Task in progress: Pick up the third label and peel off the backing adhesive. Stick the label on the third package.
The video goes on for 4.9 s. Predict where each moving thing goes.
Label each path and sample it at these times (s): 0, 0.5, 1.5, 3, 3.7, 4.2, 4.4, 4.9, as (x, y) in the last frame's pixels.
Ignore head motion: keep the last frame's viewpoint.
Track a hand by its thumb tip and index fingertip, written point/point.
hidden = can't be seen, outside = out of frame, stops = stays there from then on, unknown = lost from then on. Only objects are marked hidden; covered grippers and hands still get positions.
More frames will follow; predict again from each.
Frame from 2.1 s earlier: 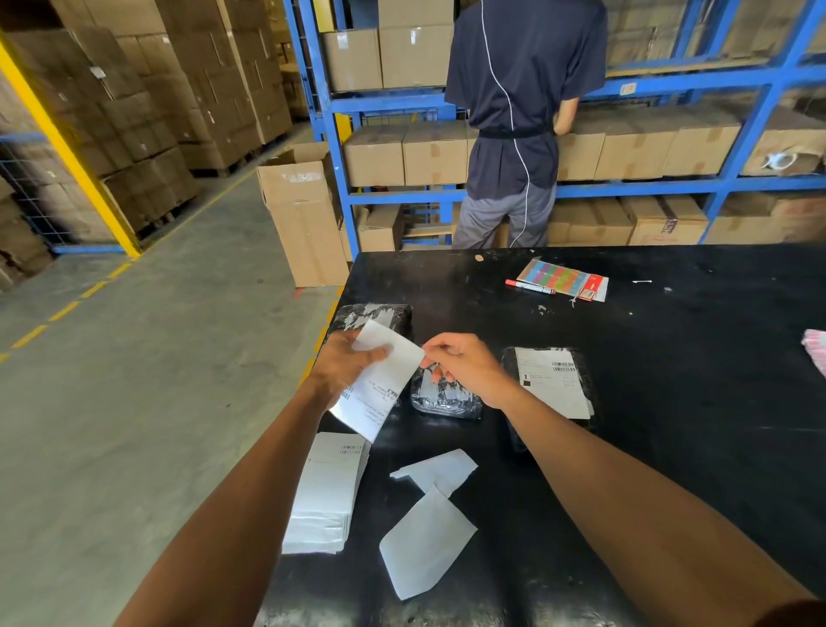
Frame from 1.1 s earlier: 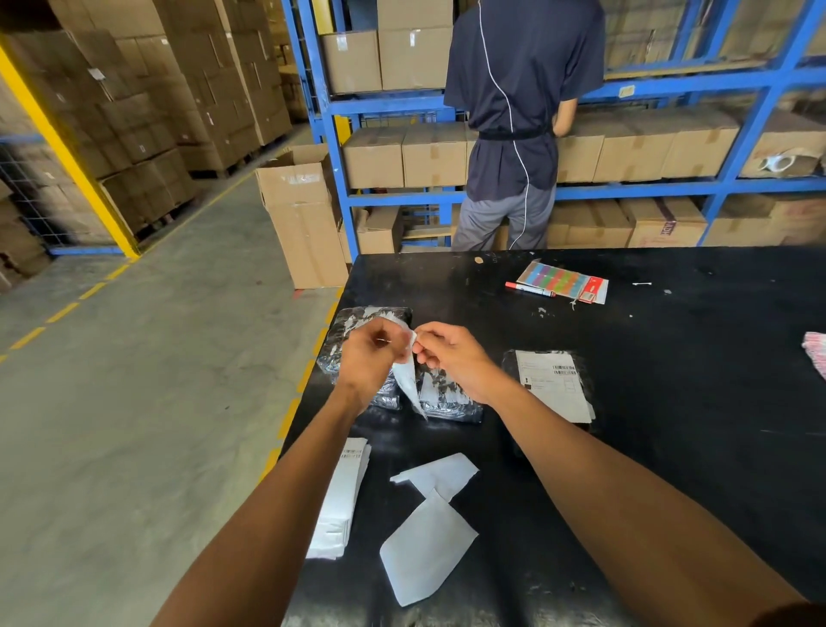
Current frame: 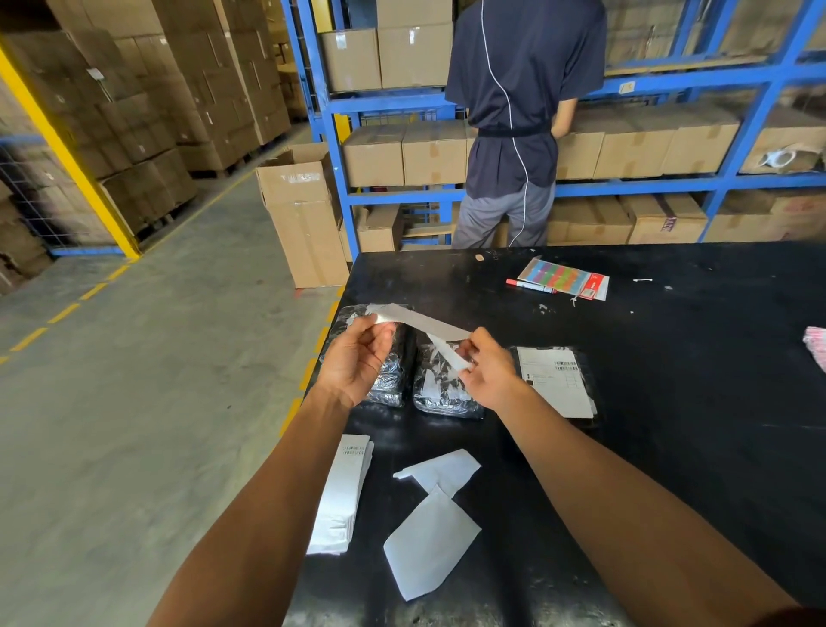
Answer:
white shipping label: (413, 319) (356, 323) (421, 373) (456, 352) (453, 351) (452, 362) stops
translucent label backing sheet: (449, 349) (451, 366) (414, 509) stops
left hand: (378, 318)/(380, 321) (307, 316)/(308, 323) (397, 344)/(401, 342) (444, 344)/(439, 343) (432, 351)/(439, 353) (432, 378)/(434, 360) (432, 379)/(432, 361) (437, 380)/(417, 346)
right hand: (464, 337)/(461, 342) (495, 373)/(490, 372) (433, 374)/(443, 361) (478, 343)/(509, 317) (473, 356)/(474, 358) (471, 368)/(470, 368) (469, 372)/(467, 370) (463, 376)/(473, 359)

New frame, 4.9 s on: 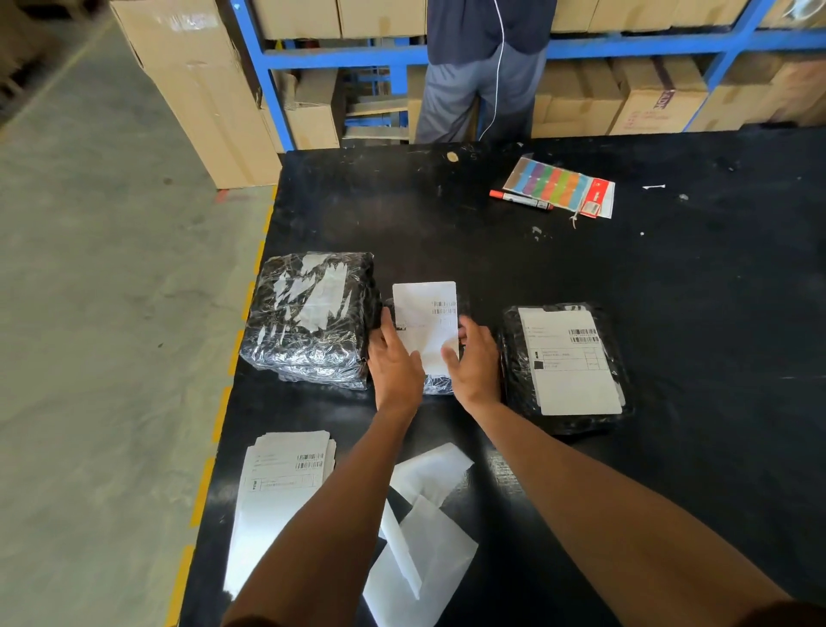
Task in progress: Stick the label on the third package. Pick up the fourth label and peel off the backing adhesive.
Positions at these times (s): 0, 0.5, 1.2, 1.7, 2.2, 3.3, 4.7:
white shipping label: (426, 327) (434, 333) (426, 339) (428, 336) (579, 338) (589, 362) (589, 362)
black plastic-wrapped package: (425, 348) (430, 344) (426, 350) (439, 339) (574, 355) (584, 369) (584, 369)
white shipping label: (276, 499) (276, 499) (276, 499) (276, 499) (276, 499) (287, 513) (337, 406)
left hand: (413, 356)/(382, 313) (416, 323)/(419, 294) (403, 359)/(388, 335) (390, 386)/(391, 383) (414, 440)/(405, 394) (251, 513)/(228, 475) (333, 386)/(327, 371)
right hand: (447, 349)/(459, 323) (465, 330)/(449, 308) (452, 323)/(468, 346) (451, 303)/(476, 315) (621, 322)/(604, 323) (327, 490)/(340, 502) (363, 353)/(363, 342)

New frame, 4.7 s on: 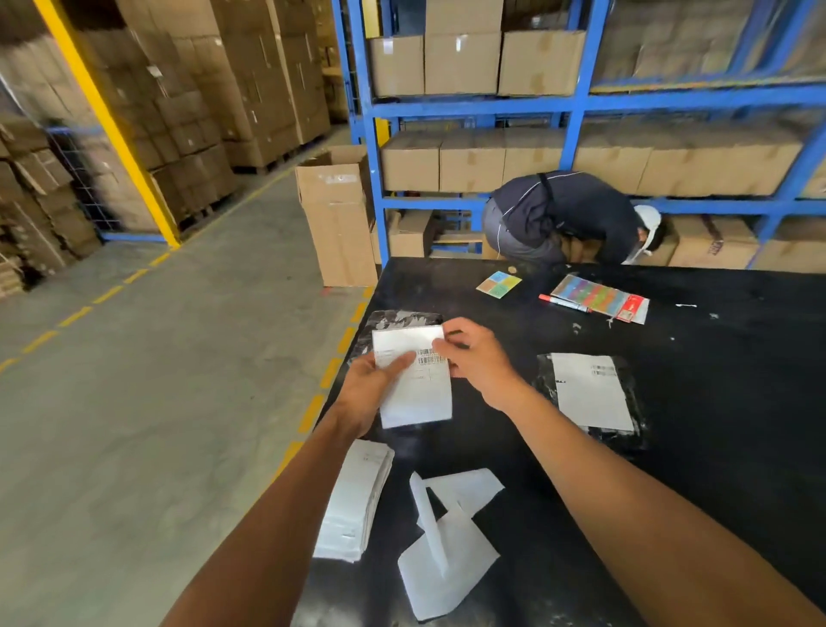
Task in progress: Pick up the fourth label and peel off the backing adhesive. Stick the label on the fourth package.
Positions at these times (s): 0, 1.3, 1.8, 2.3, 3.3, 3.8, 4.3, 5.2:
white shipping label: (413, 375) (396, 367) (397, 365) (419, 341) (462, 315) (435, 322) (364, 339) (411, 359)
translucent label backing sheet: hidden hidden hidden hidden (473, 309) (464, 313) (458, 373) (446, 516)
left hand: (415, 355)/(411, 353) (414, 320)/(409, 342) (412, 322)/(408, 342) (429, 311)/(420, 319) (428, 321)/(430, 315) (407, 318)/(391, 306) (323, 335)/(319, 336) (378, 345)/(383, 339)
right hand: (434, 345)/(435, 337) (430, 347)/(423, 346) (430, 349)/(422, 353) (439, 329)/(430, 331) (443, 307)/(441, 310) (462, 324)/(461, 326) (495, 403)/(498, 409) (414, 382)/(423, 362)

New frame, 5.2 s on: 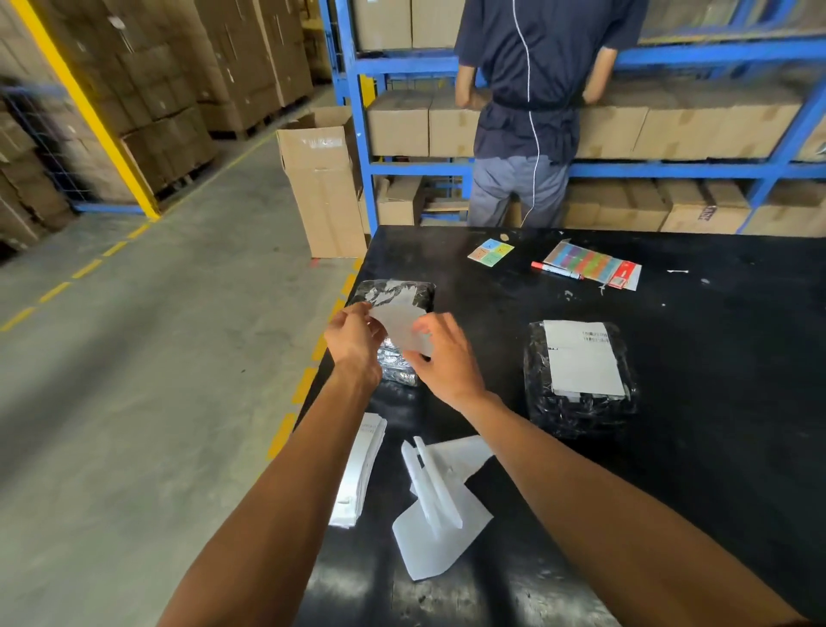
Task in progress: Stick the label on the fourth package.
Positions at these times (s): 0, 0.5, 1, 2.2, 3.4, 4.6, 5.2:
white shipping label: (401, 328) (397, 298) (379, 283) (385, 289) (384, 295) (453, 363) (594, 502)
black plastic-wrapped package: (391, 319) (391, 319) (391, 319) (391, 319) (387, 315) (449, 372) (586, 506)
left hand: (366, 315)/(372, 309) (373, 294)/(377, 298) (363, 298)/(365, 294) (375, 312)/(387, 305) (365, 324)/(356, 302) (380, 382)/(390, 340) (400, 390)/(396, 345)
right hand: (405, 352)/(414, 331) (409, 312)/(408, 298) (399, 304)/(397, 292) (408, 309)/(398, 304) (386, 327)/(423, 295) (479, 354)/(476, 367) (616, 483)/(608, 482)

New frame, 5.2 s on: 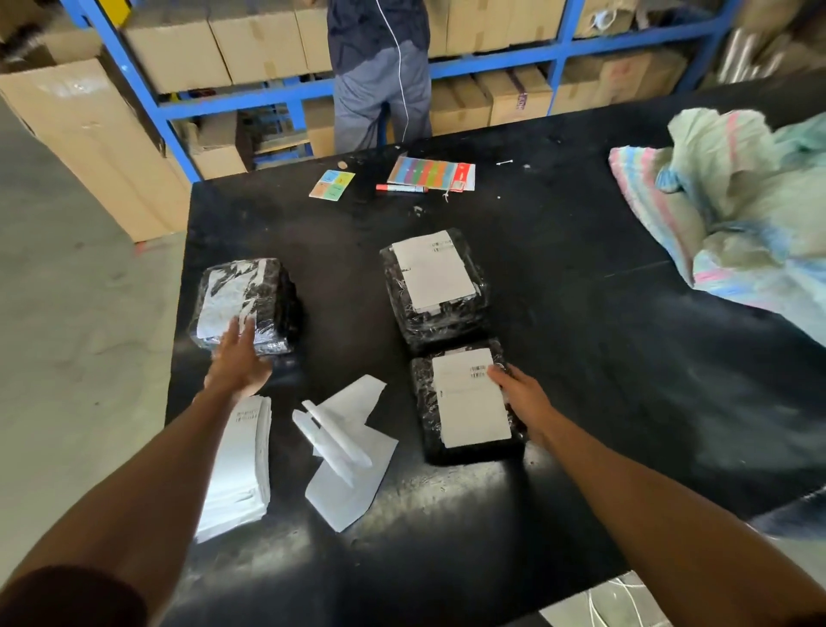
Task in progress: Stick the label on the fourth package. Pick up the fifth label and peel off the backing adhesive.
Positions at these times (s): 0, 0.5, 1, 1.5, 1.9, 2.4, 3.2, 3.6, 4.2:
white shipping label: (237, 452) (237, 452) (238, 457) (244, 430) (253, 383) (260, 352) (250, 341) (251, 339) (252, 334)
left hand: (270, 363)/(249, 318) (267, 390)/(268, 373) (210, 462)/(182, 448) (191, 468)/(192, 444) (232, 377)/(231, 372) (242, 334)/(234, 327) (234, 320)/(222, 310) (235, 317)/(222, 306) (234, 311)/(221, 302)
right hand: (488, 371)/(483, 371) (390, 369)/(385, 361) (236, 445)/(256, 436) (254, 418)/(258, 416) (270, 378)/(260, 366) (280, 318)/(273, 317) (277, 299)/(273, 303) (276, 300)/(274, 302) (277, 296)/(278, 296)

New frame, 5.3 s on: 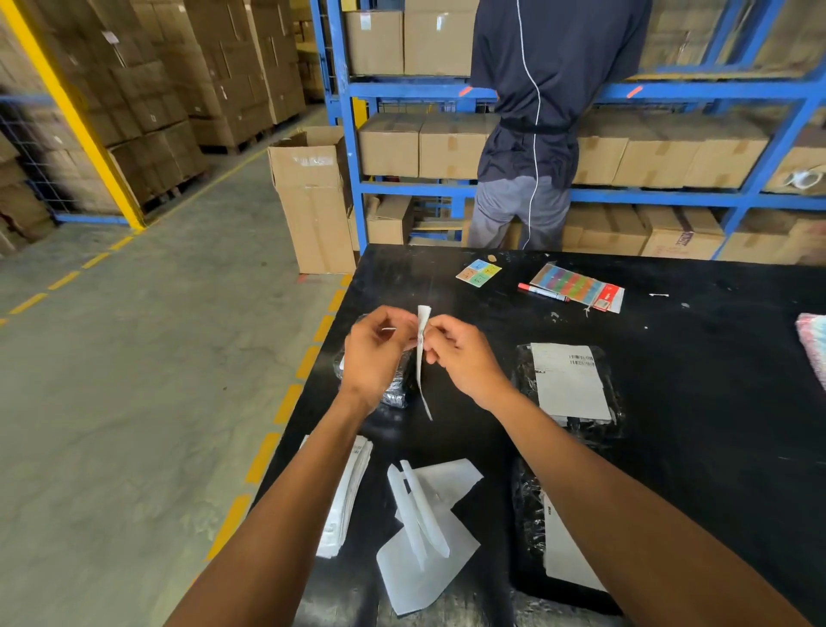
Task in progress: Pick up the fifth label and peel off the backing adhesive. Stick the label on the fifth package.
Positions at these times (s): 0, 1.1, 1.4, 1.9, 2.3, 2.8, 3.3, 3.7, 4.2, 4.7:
white shipping label: (422, 356) (433, 303) (407, 292) (350, 337) (365, 382) (393, 387) (401, 344) (382, 329) (377, 336) (378, 336)
translucent label backing sheet: (423, 365) (445, 316) (453, 311) (467, 383) (415, 509) stops
left hand: (413, 322)/(417, 325) (418, 297)/(422, 294) (381, 299)/(384, 293) (317, 343)/(317, 341) (332, 377)/(331, 374) (374, 382)/(377, 373) (377, 345)/(378, 348) (360, 326)/(359, 328) (354, 335)/(355, 333) (364, 349)/(357, 336)
right hand: (428, 333)/(420, 341) (453, 279)/(450, 292) (486, 295)/(482, 307) (493, 369)/(500, 381) (422, 467)/(425, 456) (414, 407)/(417, 398) (410, 353)/(413, 349) (395, 344)/(395, 340) (391, 350)/(390, 345) (390, 353)/(393, 351)

